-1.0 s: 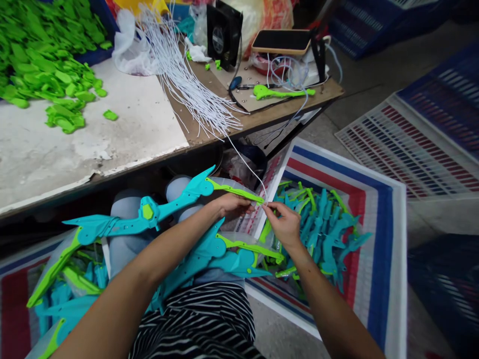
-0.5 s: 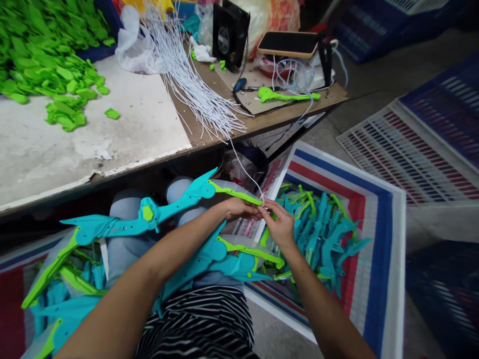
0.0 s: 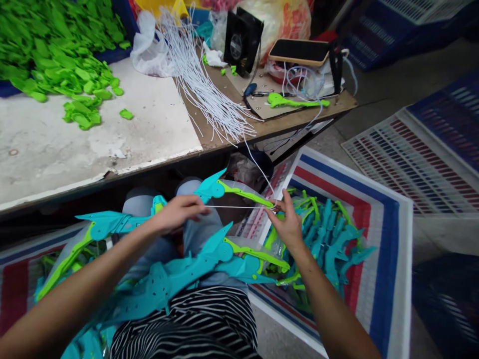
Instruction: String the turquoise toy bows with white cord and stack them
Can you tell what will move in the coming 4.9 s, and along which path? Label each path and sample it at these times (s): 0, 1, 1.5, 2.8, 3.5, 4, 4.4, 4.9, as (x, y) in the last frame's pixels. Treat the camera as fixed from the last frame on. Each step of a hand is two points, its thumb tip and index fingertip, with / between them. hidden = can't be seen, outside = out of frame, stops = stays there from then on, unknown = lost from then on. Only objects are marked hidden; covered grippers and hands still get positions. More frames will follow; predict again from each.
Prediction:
turquoise toy bow with green tips: (158, 208) (168, 199) (169, 200) (171, 199) (169, 202) (97, 233) (103, 233) (107, 228)
white cord: (251, 207) (155, 244) (105, 243) (100, 240) (96, 240) (88, 250) (105, 262) (99, 243)
left hand: (206, 209)/(202, 213) (91, 264)/(120, 260) (10, 240)/(32, 236) (3, 232)/(26, 228) outside/(17, 216) outside/(20, 233) (39, 237)/(43, 238) (24, 245)/(51, 236)
right hand: (266, 208)/(280, 188) (145, 216)/(132, 209) (155, 204)/(141, 200) (154, 205)/(141, 199) (151, 208)/(141, 202) (6, 234)/(17, 229) (10, 234)/(25, 237) (8, 177)/(23, 181)

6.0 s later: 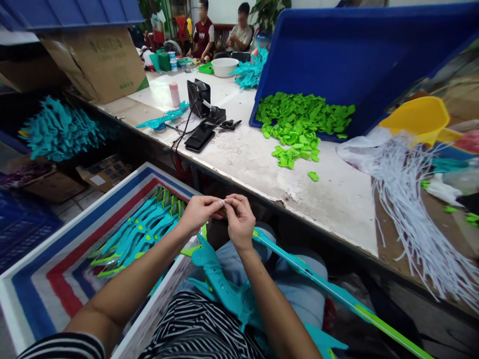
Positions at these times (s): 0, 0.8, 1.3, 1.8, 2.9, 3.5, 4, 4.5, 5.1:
turquoise toy bow with green tips: (301, 266) (302, 264) (304, 268) (310, 274) (291, 241) (121, 236) (145, 242) (163, 247) (163, 247)
turquoise toy bow with green tips: (246, 301) (246, 301) (246, 301) (246, 301) (246, 301) (246, 301) (245, 294) (251, 294) (273, 256)
turquoise toy bow with green tips: hidden hidden hidden hidden hidden hidden hidden (238, 308) (264, 334)
white cord: (307, 277) (309, 284) (308, 306) (313, 312) (240, 197) (131, 200) hidden hidden hidden
left hand: (231, 203)/(226, 206) (226, 209)/(228, 207) (223, 216)/(224, 219) (222, 220)/(224, 221) (277, 233)/(293, 222) (116, 249)/(118, 232) unknown
right hand: (228, 202)/(222, 202) (228, 204)/(224, 206) (229, 216)/(225, 218) (229, 222)/(223, 224) (291, 248)/(283, 228) (219, 233)/(218, 225) (248, 314)/(248, 280) (265, 313)/(259, 280) (281, 272)/(282, 253)

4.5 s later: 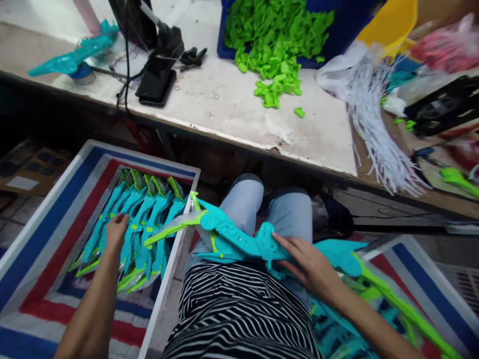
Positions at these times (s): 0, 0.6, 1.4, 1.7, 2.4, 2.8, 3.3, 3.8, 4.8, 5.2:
turquoise toy bow with green tips: (266, 244) (272, 204) (273, 203) (273, 203) (273, 203) (273, 203) (277, 202) (270, 205) stops
turquoise toy bow with green tips: (258, 261) (279, 268) (266, 256) (273, 247) (274, 252) (266, 251) stops
small green plastic cap: (299, 112) (299, 112) (311, 113) (295, 240) (284, 312) (301, 220) (291, 205) (281, 205) (271, 201) (274, 200)
left hand: (128, 214)/(126, 212) (266, 255)/(270, 246) (261, 259)/(266, 248) (271, 250)/(271, 244) (265, 264)/(267, 246) (271, 256)/(266, 236) (292, 200)/(293, 199) (275, 189)/(276, 192) (274, 196)/(269, 191) (273, 227)/(284, 201)
right hand: (282, 255)/(272, 231) (283, 215)/(282, 199) (316, 115)/(310, 116) (308, 231)/(294, 230) (295, 310)/(282, 302) (307, 214)/(299, 212) (295, 195)/(287, 193) (281, 209)/(276, 201) (268, 207)/(270, 189) (282, 109)/(283, 99)

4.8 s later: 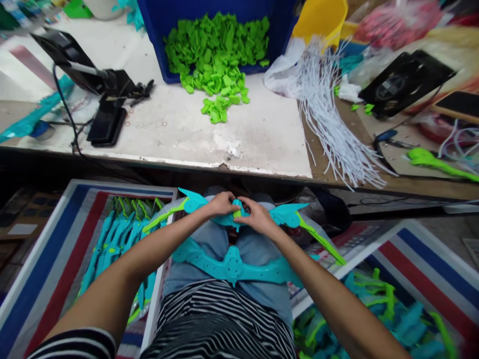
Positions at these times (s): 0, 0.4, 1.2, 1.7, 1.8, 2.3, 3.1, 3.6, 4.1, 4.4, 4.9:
turquoise toy bow with green tips: (237, 212) (239, 216) (243, 217) (242, 217) (242, 218) (243, 215) (246, 221) (240, 218) stops
turquoise toy bow with green tips: (233, 265) (233, 265) (233, 265) (233, 265) (233, 265) (233, 265) (233, 265) (235, 265) (241, 262) stops
small green plastic cap: hidden hidden (269, 153) (245, 218) (244, 218) (242, 220) hidden hidden hidden hidden hidden
small green plastic cap: hidden hidden hidden hidden hidden hidden hidden (214, 114) (259, 153) (257, 162) (257, 160)
left hand: (238, 208)/(235, 203) (242, 240)/(248, 211) (251, 212)/(240, 212) (256, 201)/(240, 213) (256, 200)/(240, 213) (249, 218)/(238, 212) (240, 223)/(246, 211) (239, 252)/(242, 235) (242, 265)/(239, 239) (244, 260)/(243, 244) (243, 257)/(242, 248)
right hand: (234, 220)/(236, 201) (225, 126)/(224, 116) (267, 152)/(265, 149) (246, 226)/(239, 219) (245, 224)/(238, 219) (241, 220)/(245, 201) (244, 223)/(242, 209) (210, 116)/(214, 112) (256, 153)/(257, 150) (261, 167)/(258, 164) (253, 163)/(253, 158)

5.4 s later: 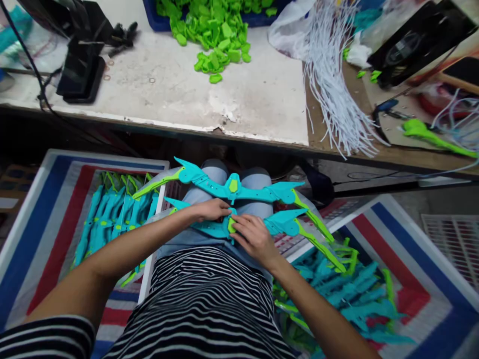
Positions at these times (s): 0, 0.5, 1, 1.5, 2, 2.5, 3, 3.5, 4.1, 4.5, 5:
turquoise toy bow with green tips: (231, 225) (230, 224) (232, 225) (237, 225) (234, 236) (234, 232) (233, 235) (232, 231) (229, 229) (230, 229) (231, 217)
small green plastic cap: (216, 79) (216, 79) (216, 79) (214, 78) (264, 116) (263, 124) (232, 234) (232, 233) (228, 234) (229, 226) (232, 215)
left hand: (232, 211)/(229, 219) (237, 222)/(225, 219) (232, 223)/(232, 210) (230, 231)/(240, 207) (234, 241)/(230, 233) (238, 222)/(231, 226) (240, 221)/(229, 227) (235, 234)/(229, 227) (232, 236)/(226, 227) (232, 235)/(225, 227) (220, 233)/(238, 225)
right hand: (232, 234)/(227, 227) (230, 229)/(229, 225) (231, 220)/(232, 209) (215, 83)/(211, 79) (272, 113)/(270, 122) (253, 131)/(254, 125) (232, 240)/(229, 234) (228, 236)/(234, 219) (224, 240)/(232, 218) (222, 239)/(230, 219) (241, 237)/(236, 220)

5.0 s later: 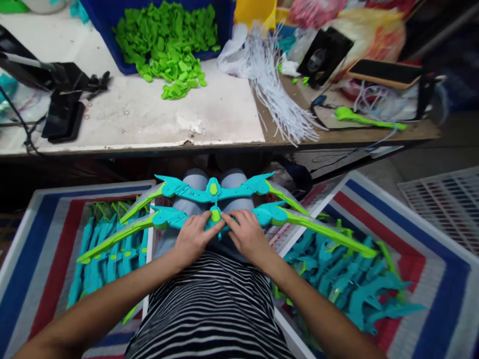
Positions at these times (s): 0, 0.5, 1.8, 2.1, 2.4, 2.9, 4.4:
turquoise toy bow with green tips: (216, 216) (210, 225) (206, 219) stops
small green plastic cap: (216, 214) (210, 223) (207, 219) stops
pair of white cords: hidden (279, 115) (295, 175) (310, 181) (306, 178) (302, 176) (290, 178)
left hand: (208, 233)/(223, 222) (200, 233)/(218, 223) (303, 239)/(306, 245) (296, 246)/(297, 252) (295, 246)/(296, 248) (295, 244)/(299, 245) (304, 249)/(306, 249)
right hand: (227, 232)/(219, 218) (288, 132)/(288, 132) (313, 236)/(304, 230) (325, 241)/(325, 246) (323, 245)/(321, 249) (318, 240)/(315, 245) (315, 244)/(310, 245)

